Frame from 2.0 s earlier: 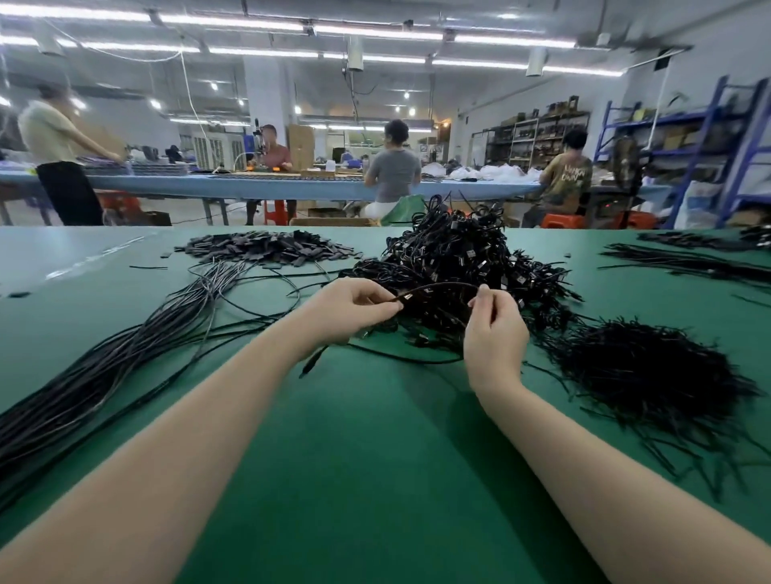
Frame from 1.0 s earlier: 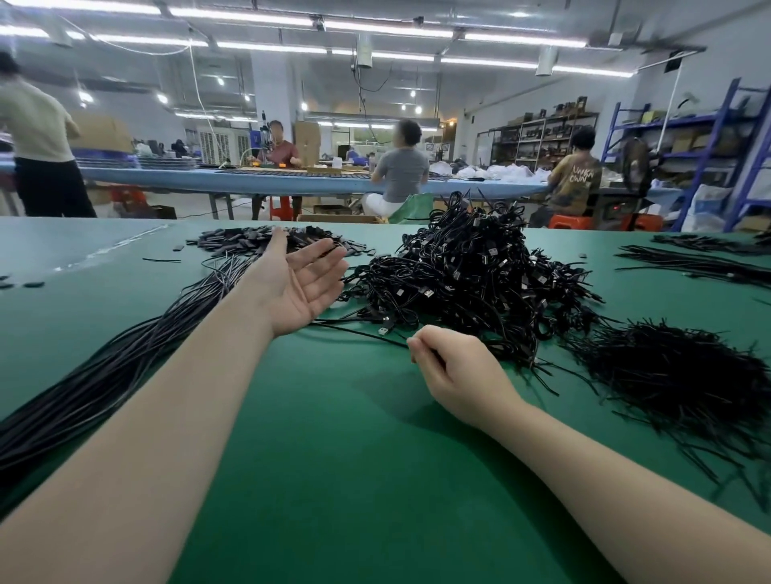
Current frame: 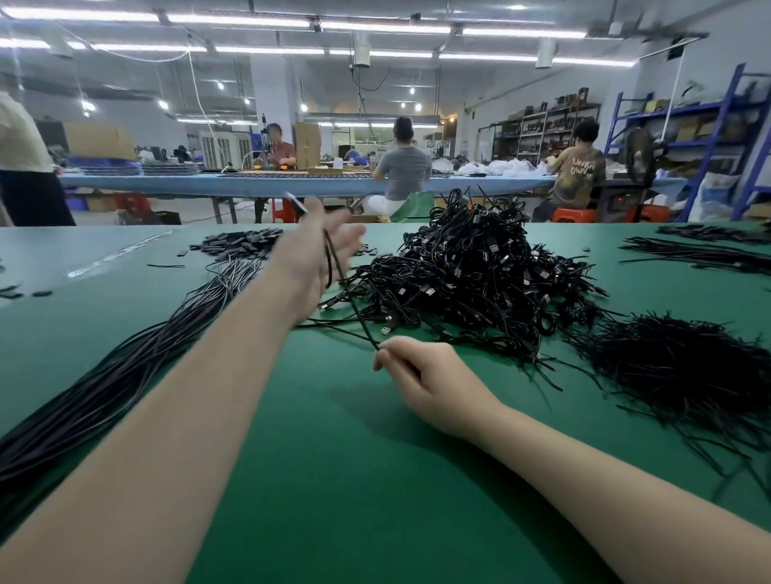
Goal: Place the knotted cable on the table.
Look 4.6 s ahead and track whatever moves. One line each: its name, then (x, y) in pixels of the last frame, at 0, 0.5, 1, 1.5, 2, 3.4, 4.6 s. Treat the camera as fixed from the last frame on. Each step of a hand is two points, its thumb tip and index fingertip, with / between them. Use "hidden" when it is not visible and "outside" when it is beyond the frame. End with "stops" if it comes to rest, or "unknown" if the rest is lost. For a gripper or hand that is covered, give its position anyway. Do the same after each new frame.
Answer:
black USB cable: (341, 277) (361, 330) (362, 322) (368, 272) (391, 334) (412, 323) (421, 350)
left hand: (320, 201)/(362, 224) (405, 287)/(403, 342) (417, 282)/(417, 349) (377, 211)/(389, 229) (407, 283)/(413, 300) (421, 287)/(430, 315) (407, 355)/(392, 363)
right hand: (382, 353)/(378, 371) (423, 307)/(424, 327) (424, 299)/(422, 320) (408, 325)/(393, 336) (403, 320)/(395, 334) (401, 329)/(411, 348) (435, 336)/(441, 344)

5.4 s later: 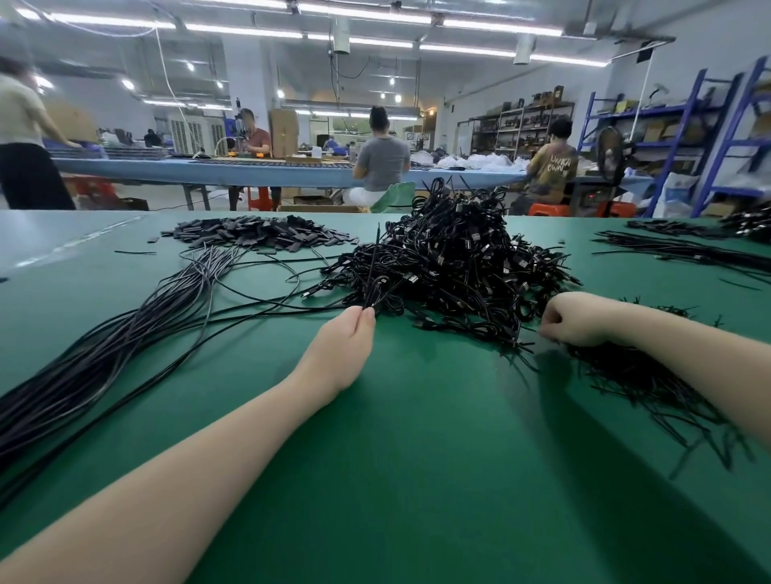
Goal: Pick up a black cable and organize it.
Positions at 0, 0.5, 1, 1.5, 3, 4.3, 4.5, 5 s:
black USB cable: (369, 301) (379, 304) (383, 313) (388, 323) (374, 302) (384, 316) (394, 320) (377, 322)
black twist tie: (535, 331) (455, 310) (402, 314) (391, 330) (383, 315) (389, 311) (397, 311) (386, 311)
left hand: (368, 307)/(359, 337) (380, 311)/(366, 340) (389, 322)/(368, 336) (380, 341)/(389, 321) (379, 304)/(383, 309) (361, 318)/(395, 302) (400, 325)/(402, 306) (375, 303)/(372, 294)
right hand: (537, 329)/(554, 341) (457, 310)/(461, 305) (414, 309)/(402, 309) (391, 329)/(381, 325) (384, 314)/(379, 316) (404, 309)/(407, 317) (409, 308)/(410, 314) (403, 314)/(395, 312)

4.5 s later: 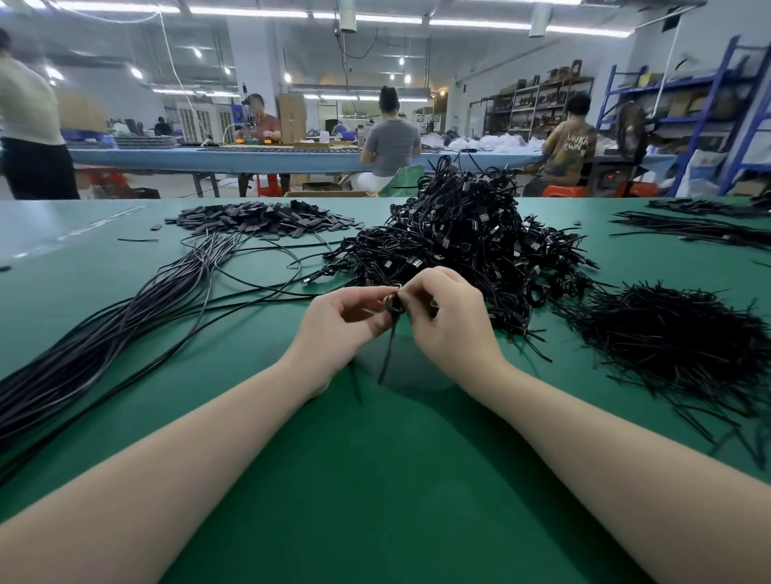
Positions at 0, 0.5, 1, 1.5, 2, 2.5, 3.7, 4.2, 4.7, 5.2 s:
black USB cable: (393, 306) (376, 308) (377, 289) (389, 308) (388, 309) (367, 263) hidden hidden hidden hidden
black twist tie: (396, 296) (385, 296) (386, 295) (390, 288) (393, 290) (367, 246) hidden hidden hidden hidden
black USB cable: hidden hidden hidden hidden hidden hidden outside (123, 301) (364, 168) (403, 262)
left hand: (400, 312)/(401, 291) (374, 288)/(370, 279) (379, 292)/(386, 293) (375, 297)/(389, 287) (388, 295)/(387, 289) (353, 295)/(363, 286) (4, 379)/outside unknown
right hand: (409, 293)/(411, 300) (403, 299)/(394, 297) (402, 300)/(395, 302) (407, 295)/(401, 293) (409, 295)/(402, 295) (387, 247)/(383, 245) (378, 334)/(387, 332) (378, 333)/(384, 329) (391, 291)/(420, 232) (447, 262)/(438, 271)

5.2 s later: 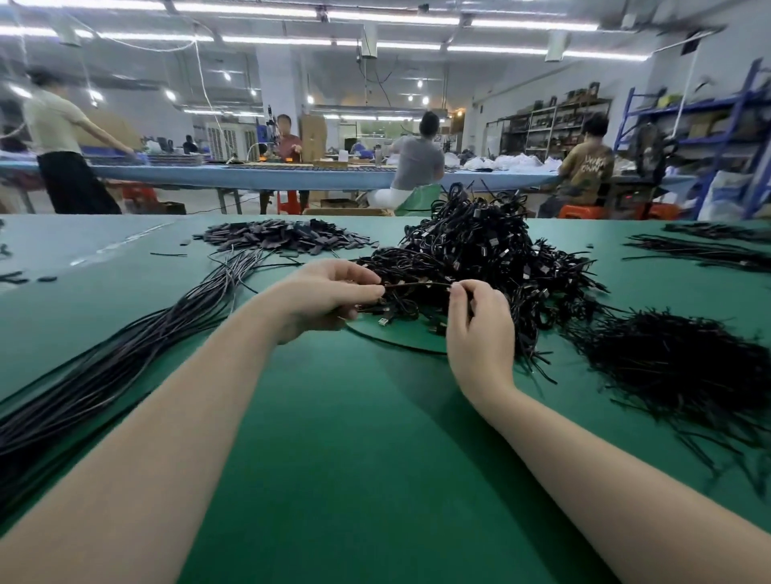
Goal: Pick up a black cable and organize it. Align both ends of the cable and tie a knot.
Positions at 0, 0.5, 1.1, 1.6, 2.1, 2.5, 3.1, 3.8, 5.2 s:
black USB cable: (417, 284) (344, 285) (367, 312) (346, 325) (343, 254) (378, 273) (397, 317) (392, 319) (436, 329)
left hand: (385, 296)/(379, 288) (315, 205)/(355, 226) (378, 272)/(357, 300) (405, 292)/(398, 362) (383, 212)/(407, 258) (383, 216)/(418, 236) (412, 255)/(413, 281) (393, 274)/(413, 303) (422, 343)/(409, 338)
right hand: (458, 285)/(449, 293) (378, 337)/(365, 341) (383, 317)/(381, 336) (404, 300)/(415, 331) (409, 313)/(411, 340) (398, 282)/(384, 296) (400, 321)/(390, 326) (404, 315)/(396, 321) (430, 330)/(454, 351)

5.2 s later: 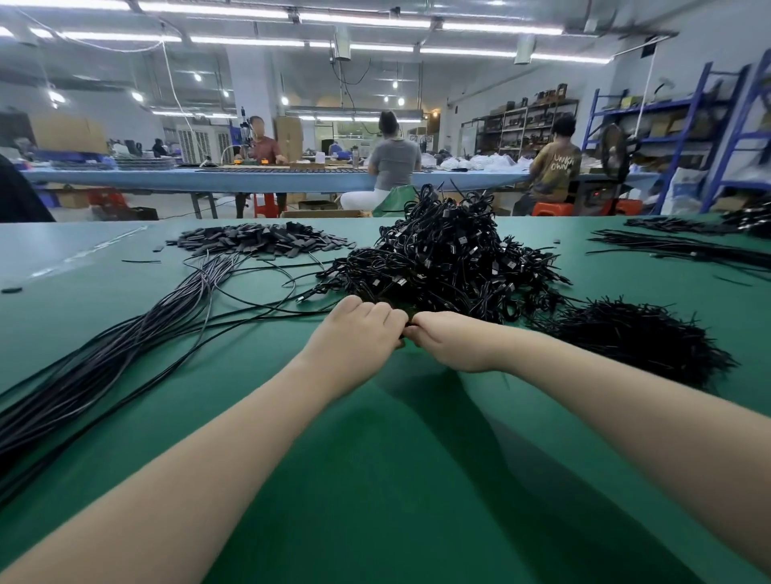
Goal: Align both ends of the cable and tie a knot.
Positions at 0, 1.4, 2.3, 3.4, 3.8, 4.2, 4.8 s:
black USB cable: (406, 325) (357, 320) (379, 300) (377, 311) (373, 335) (381, 323) (388, 331)
black twist tie: hidden (362, 337) (385, 326) (373, 325) (380, 319) (389, 323) (391, 321)
left hand: (393, 339)/(382, 335) (361, 324)/(348, 340) (374, 310)/(369, 333) (368, 310)/(370, 324) (372, 303)/(372, 351) (363, 316)/(386, 316) (385, 338)/(386, 314)
right hand: (401, 326)/(423, 345) (365, 318)/(364, 317) (381, 314)/(383, 314) (376, 325)/(369, 340) (388, 319)/(394, 328) (389, 325)/(392, 335) (401, 323)/(395, 322)

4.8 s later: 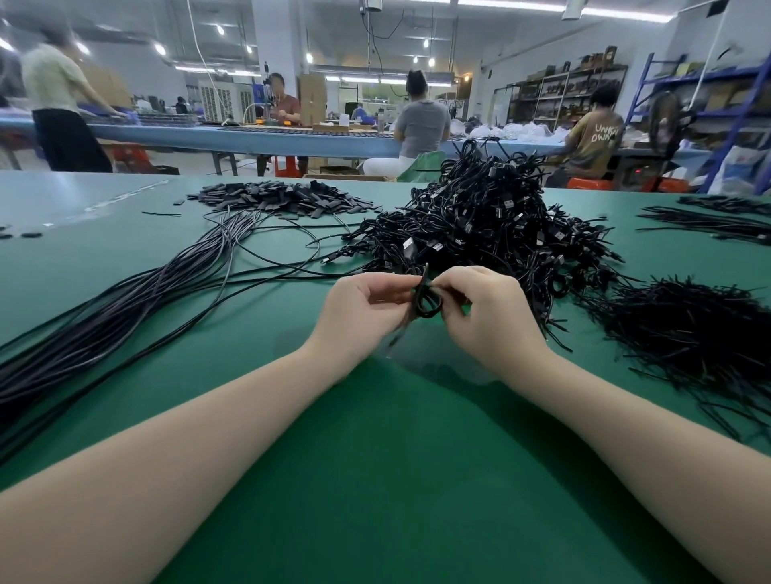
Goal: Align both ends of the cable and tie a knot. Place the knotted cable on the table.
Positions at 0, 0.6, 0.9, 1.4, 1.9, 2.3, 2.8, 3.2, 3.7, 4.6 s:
black USB cable: (424, 297) (406, 299) (406, 296) (411, 283) (413, 297) (410, 299) (422, 301) (424, 284) (397, 293) hidden
black twist tie: (429, 287) (412, 285) (411, 281) (420, 282) (420, 286) (415, 287) (419, 285) (430, 279) hidden hidden
left hand: (420, 305)/(424, 278) (409, 266)/(381, 261) (404, 269)/(413, 265) (416, 282)/(404, 262) (414, 302)/(421, 276) (408, 276)/(396, 269) (422, 302)/(425, 271) (416, 296)/(421, 277) (402, 272)/(400, 283) (342, 249)/(350, 238)
right hand: (440, 289)/(432, 288) (434, 290)/(428, 290) (428, 290)/(423, 285) (435, 282)/(436, 291) (431, 288)/(429, 289) (438, 292)/(437, 297) (433, 294)/(431, 294) (436, 291)/(446, 299) (425, 290)/(415, 275) (403, 303)/(414, 278)

